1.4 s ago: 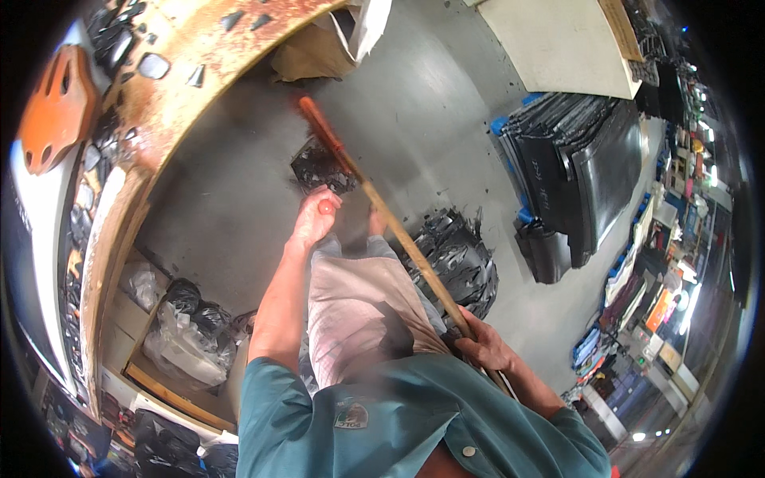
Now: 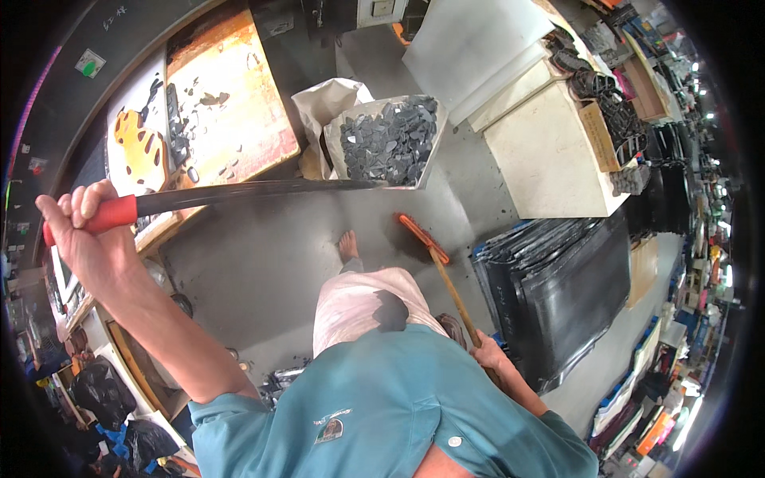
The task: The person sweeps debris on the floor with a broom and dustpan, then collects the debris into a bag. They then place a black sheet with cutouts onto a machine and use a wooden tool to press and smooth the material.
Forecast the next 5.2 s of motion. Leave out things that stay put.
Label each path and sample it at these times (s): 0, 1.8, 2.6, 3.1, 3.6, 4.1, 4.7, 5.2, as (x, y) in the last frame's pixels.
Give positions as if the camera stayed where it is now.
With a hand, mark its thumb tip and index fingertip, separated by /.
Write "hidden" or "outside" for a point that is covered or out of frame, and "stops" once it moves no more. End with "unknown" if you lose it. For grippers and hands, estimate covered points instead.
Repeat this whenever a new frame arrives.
broom with wooden handle and orange head: (447, 284) (477, 188) (484, 146) (475, 82) (483, 23) (472, 17) outside outside
long-handled dustpan: (382, 146) (413, 103) (409, 135) (434, 102) (408, 61) (393, 72) (378, 77) (378, 77)
left hand: (47, 206)/(69, 225) (227, 299)/(252, 304) (372, 147)/(382, 160) (423, 65)/(427, 81) (407, 29)/(409, 38) (398, 46)/(389, 51) (421, 119)/(419, 127) (417, 137)/(416, 147)
right hand: (471, 348)/(473, 332) (520, 234)/(511, 220) (543, 193)/(530, 181) (530, 128)/(518, 118) (532, 82)/(521, 73) (511, 60)/(503, 56) (495, 27)/(480, 19) outside

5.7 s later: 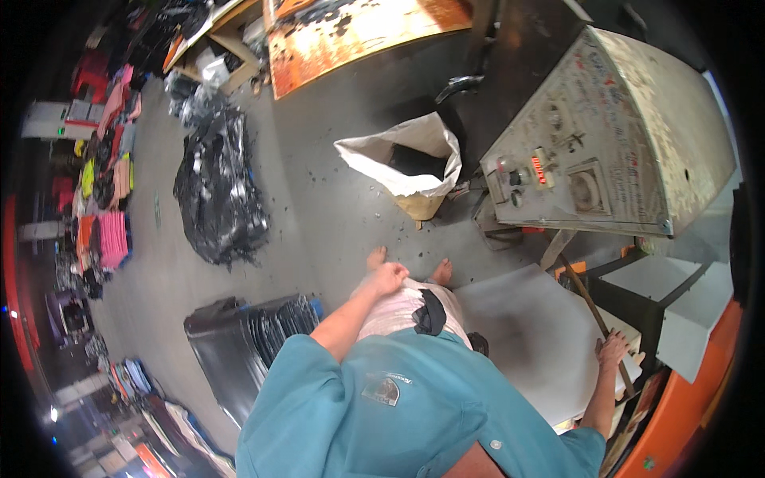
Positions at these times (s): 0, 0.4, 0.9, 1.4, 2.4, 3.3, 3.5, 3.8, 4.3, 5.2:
orange wooden cutting die: (293, 6) (293, 6) (293, 6) (293, 6) (293, 6) (293, 6) (293, 6) outside outside outside
left hand: (407, 274)/(404, 272) (388, 277)/(387, 278) (320, 264)/(324, 265) (297, 231)/(300, 230) (247, 120)/(250, 124) (249, 38)/(255, 38) outside outside outside outside
right hand: (599, 343)/(613, 333) (557, 317)/(562, 314) (437, 284)/(443, 281) (278, 105)/(272, 95) (334, 63)/(346, 52) (322, 74)/(335, 60) (316, 71)/(330, 58) (305, 19)/(339, 7) (308, 19)/outside outside

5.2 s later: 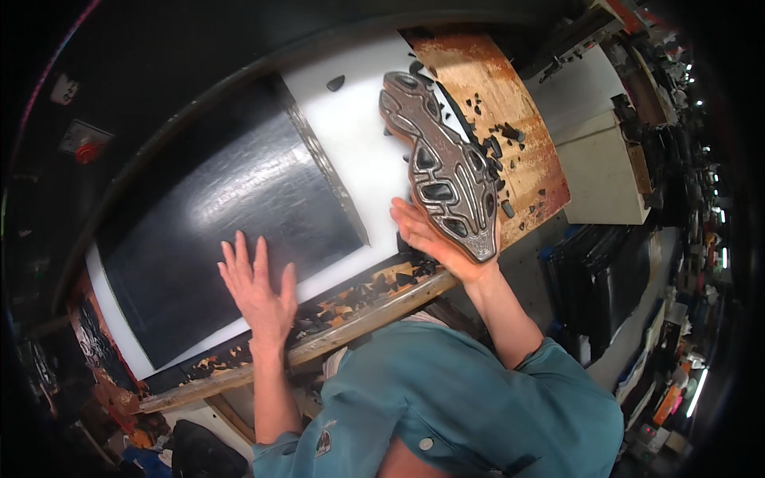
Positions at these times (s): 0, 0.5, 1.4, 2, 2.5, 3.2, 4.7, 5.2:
orange wooden cutting die: (442, 167) (449, 154) (389, 167) (398, 174) (389, 166) (511, 126) (556, 183) (552, 183)
left hand: (285, 269)/(262, 240) (372, 216)/(361, 182) (314, 226)/(301, 205) (318, 227)/(308, 206) (321, 224)/(311, 201) (320, 225)/(310, 204) (427, 95)/(392, 67) (455, 219)/(423, 164)
right hand: (508, 182)/(422, 175) (507, 155)/(439, 152) (427, 234)/(429, 146) (435, 175)/(438, 163) (420, 224)/(426, 147) (588, 165)/(484, 123) (583, 206)/(555, 185) (581, 207)/(555, 187)

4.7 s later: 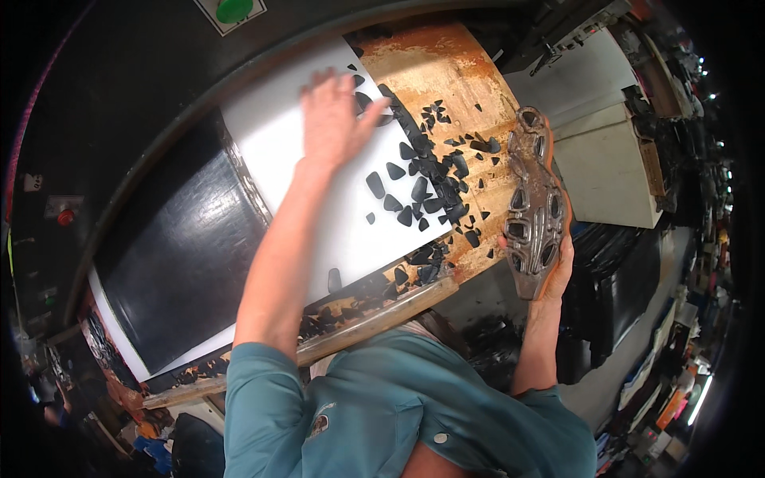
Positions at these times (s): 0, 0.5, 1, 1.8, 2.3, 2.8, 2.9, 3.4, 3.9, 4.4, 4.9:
orange wooden cutting die: (535, 206) (535, 203) (534, 196) (229, 215) (261, 209) (215, 255) (181, 280) (131, 287) (135, 296) (160, 339) (160, 339)
black rubber sheet: (179, 245) (179, 245) (179, 245) (165, 280) (176, 268) (167, 269) (217, 322) stops
white cutting board: (275, 167) (275, 167) (275, 167) (275, 167) (275, 167) (275, 167) (275, 167) (275, 167) (141, 309) (135, 370) (215, 315)
wooden sliding press table: (335, 317) (335, 317) (335, 317) (335, 317) (335, 317) (335, 317) (335, 317) (335, 317) (245, 357) (259, 330) (255, 313)
left hand: (381, 106)/(343, 77) (410, 249)/(368, 192) (400, 270)/(385, 229) (172, 316)/(143, 306) (171, 317)/(143, 306) (160, 345)/(135, 332) (161, 346)/(137, 332) (158, 342)/(135, 330) (160, 352)/(143, 342) (199, 368)/(198, 377) (192, 365)/(195, 372)
right hand: (569, 234)/(539, 203) (568, 233)/(541, 204) (563, 220)/(539, 191) (272, 277)/(264, 217) (303, 271)/(291, 216) (249, 319)/(243, 253) (211, 346)/(205, 280) (160, 332)/(136, 296) (159, 333)/(138, 296) (267, 218)/(275, 217) (305, 292)/(314, 293)

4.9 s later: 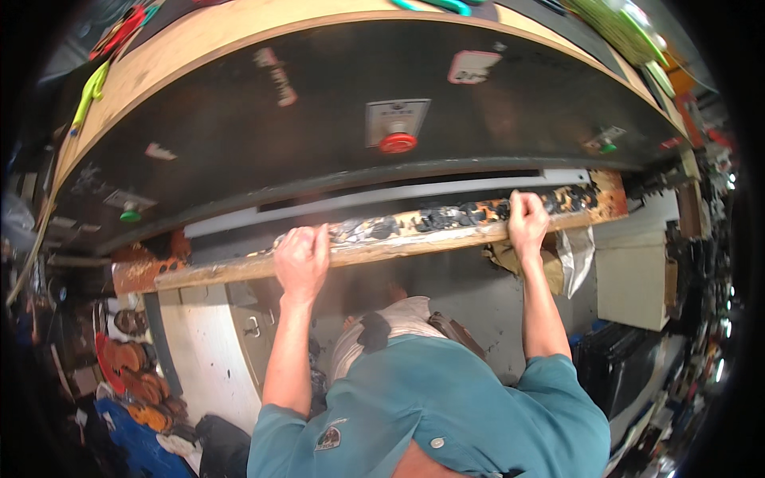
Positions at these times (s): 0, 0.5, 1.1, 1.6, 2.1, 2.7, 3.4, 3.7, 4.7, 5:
orange wooden cutting die: (308, 172) (308, 172) (308, 172) (299, 248) (330, 258) (392, 251) (388, 246) (386, 265) hidden hidden
white cutting board: (382, 195) (349, 195) (245, 225) (241, 271) (241, 271) (241, 271) (241, 271) (231, 285) (433, 239) (432, 216)
wooden sliding press table: (388, 233) (366, 226) (321, 267) (381, 367) (381, 367) (381, 367) (381, 367) (397, 348) (463, 288) (462, 273)
left hand: (323, 228)/(317, 240) (336, 219)/(331, 229) (359, 279)/(354, 281) (304, 309)/(287, 284) (365, 325)/(345, 300) (325, 330)/(300, 312) (331, 352)/(321, 340) (363, 367)/(357, 374) (340, 325)/(328, 337) (369, 301)/(351, 315)
right hand: (522, 189)/(521, 197) (505, 190)/(506, 198) (406, 183)/(410, 153) (307, 293)/(318, 233) (353, 294)/(352, 230) (405, 298)/(413, 230) (395, 299)/(413, 240) (396, 292)/(416, 246) (511, 286)/(509, 288) (494, 281)/(495, 284)

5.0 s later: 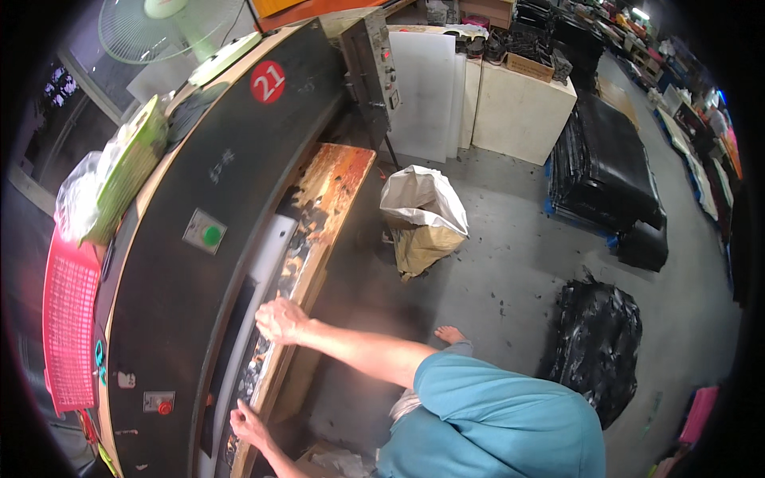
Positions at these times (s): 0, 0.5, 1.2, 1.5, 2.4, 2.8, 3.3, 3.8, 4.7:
orange wooden cutting die: hidden (217, 401) (217, 401) (217, 401) (198, 376) (191, 356) (214, 341) (213, 345) hidden
white cutting board: (249, 323) (260, 299) (294, 292) (281, 253) (187, 442) (187, 442) (187, 442) (185, 449) (253, 388)
wooden sliding press table: (275, 335) (306, 323) (341, 327) (307, 412) (282, 439) (282, 439) (282, 439) (288, 421) (280, 390)
left hand: (237, 401)/(245, 416) (258, 422)/(257, 433) (286, 434)/(295, 448) (291, 423)/(295, 430) (220, 408)/(217, 403) (233, 415)/(233, 420) (233, 415)/(213, 408) (276, 432)/(274, 437) (264, 424)/(267, 435)
right hand: (259, 325)/(268, 324) (284, 376)/(285, 366) (328, 371)/(332, 364) (257, 387)/(246, 369) (218, 400)/(208, 364) (197, 368)/(204, 346) (249, 373)/(224, 343) (242, 377)/(221, 344) (297, 327)/(306, 327)

